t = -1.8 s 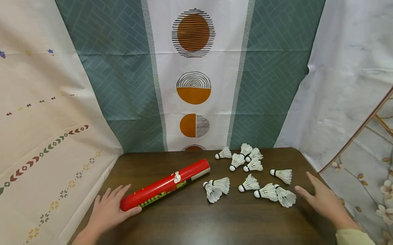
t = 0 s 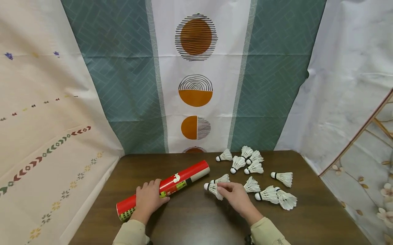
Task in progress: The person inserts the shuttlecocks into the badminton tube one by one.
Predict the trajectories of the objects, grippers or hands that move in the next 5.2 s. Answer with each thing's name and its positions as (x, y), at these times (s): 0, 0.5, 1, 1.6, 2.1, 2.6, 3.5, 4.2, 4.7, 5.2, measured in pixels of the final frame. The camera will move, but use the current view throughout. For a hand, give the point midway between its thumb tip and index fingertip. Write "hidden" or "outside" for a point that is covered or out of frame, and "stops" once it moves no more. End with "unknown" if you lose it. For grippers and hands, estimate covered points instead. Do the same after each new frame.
red badminton tube: (164, 190) (160, 190) (166, 193) (168, 193) (160, 196) (161, 196) (160, 196) (165, 197) (169, 197) (170, 197)
white feather shuttlecock: (214, 190) (221, 185) (220, 176) hidden hidden hidden hidden hidden hidden hidden
white feather shuttlecock: (222, 180) (222, 180) (222, 180) (222, 180) (222, 180) (222, 180) (219, 172) (211, 178) hidden hidden
left hand: (162, 192) (157, 192) (162, 196) (165, 197) (157, 198) stops
right hand: (215, 187) (226, 181) (221, 179) (214, 183) (231, 172) (226, 171) (228, 174) (220, 181) stops

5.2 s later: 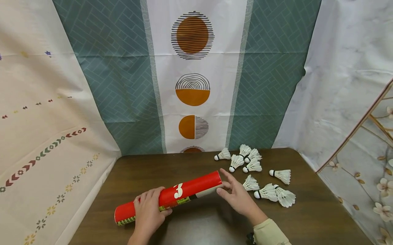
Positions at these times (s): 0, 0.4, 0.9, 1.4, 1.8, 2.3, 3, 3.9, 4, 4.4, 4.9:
red badminton tube: (169, 197) (166, 199) (166, 199) (167, 200) (169, 200) (172, 200) (175, 201) stops
white feather shuttlecock: (285, 197) (285, 197) (285, 197) (283, 196) (284, 190) (256, 180) (229, 184) hidden hidden hidden hidden
right hand: (217, 179) (244, 177) (279, 182) (283, 189) (287, 187) (262, 180) (227, 184) (225, 185) (229, 184) (269, 181) (273, 188)

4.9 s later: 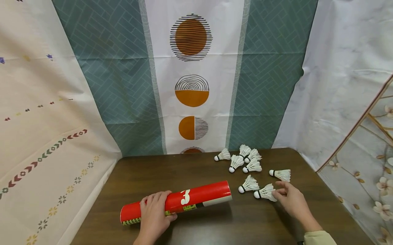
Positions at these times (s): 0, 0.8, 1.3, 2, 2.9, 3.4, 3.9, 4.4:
white feather shuttlecock: (266, 193) (238, 187) (231, 188) hidden hidden hidden hidden hidden
white feather shuttlecock: (249, 184) (249, 184) (249, 184) (249, 184) (249, 184) (248, 185) (240, 183) (238, 184)
right hand: (273, 188) (243, 184) (230, 189) (223, 187) (242, 181) (251, 184) (242, 182) (240, 182)

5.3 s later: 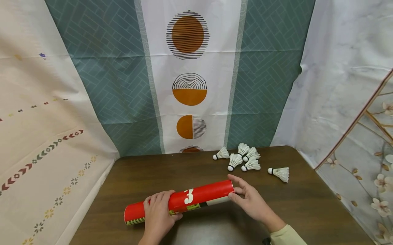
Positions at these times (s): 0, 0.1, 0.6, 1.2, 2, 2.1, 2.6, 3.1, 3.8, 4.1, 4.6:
white feather shuttlecock: (279, 174) (279, 174) (279, 173) (276, 178) (240, 187) (238, 187) (233, 187) hidden hidden hidden hidden
right hand: (226, 186) (229, 184) (278, 171) (281, 176) (245, 184) (242, 186) (232, 188) (230, 187) (230, 187) (245, 173) (257, 163)

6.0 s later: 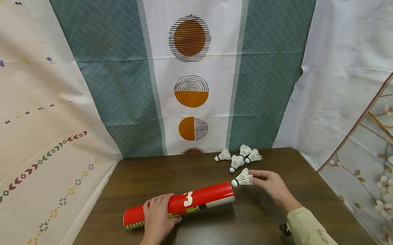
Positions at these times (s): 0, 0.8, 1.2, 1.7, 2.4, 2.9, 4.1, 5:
white feather shuttlecock: (243, 178) (234, 187) (232, 184) hidden hidden hidden hidden hidden
white feather shuttlecock: (254, 157) (254, 157) (254, 157) (254, 157) (254, 157) (254, 157) (251, 157) (262, 171)
right hand: (247, 176) (233, 187) (230, 190) (228, 184) (232, 182) (254, 169) (250, 156) (263, 164)

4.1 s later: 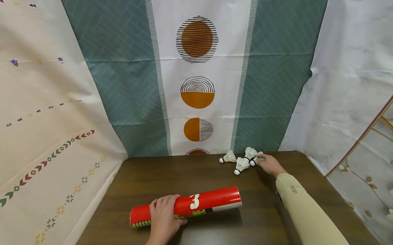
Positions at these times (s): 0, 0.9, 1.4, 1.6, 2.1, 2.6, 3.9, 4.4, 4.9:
white feather shuttlecock: (257, 159) (268, 174) (258, 178) (255, 180) (245, 187) hidden hidden hidden hidden
right hand: (256, 159) (269, 167) (263, 170) (261, 172) (250, 183) (240, 192) (246, 175) (241, 157) (241, 164)

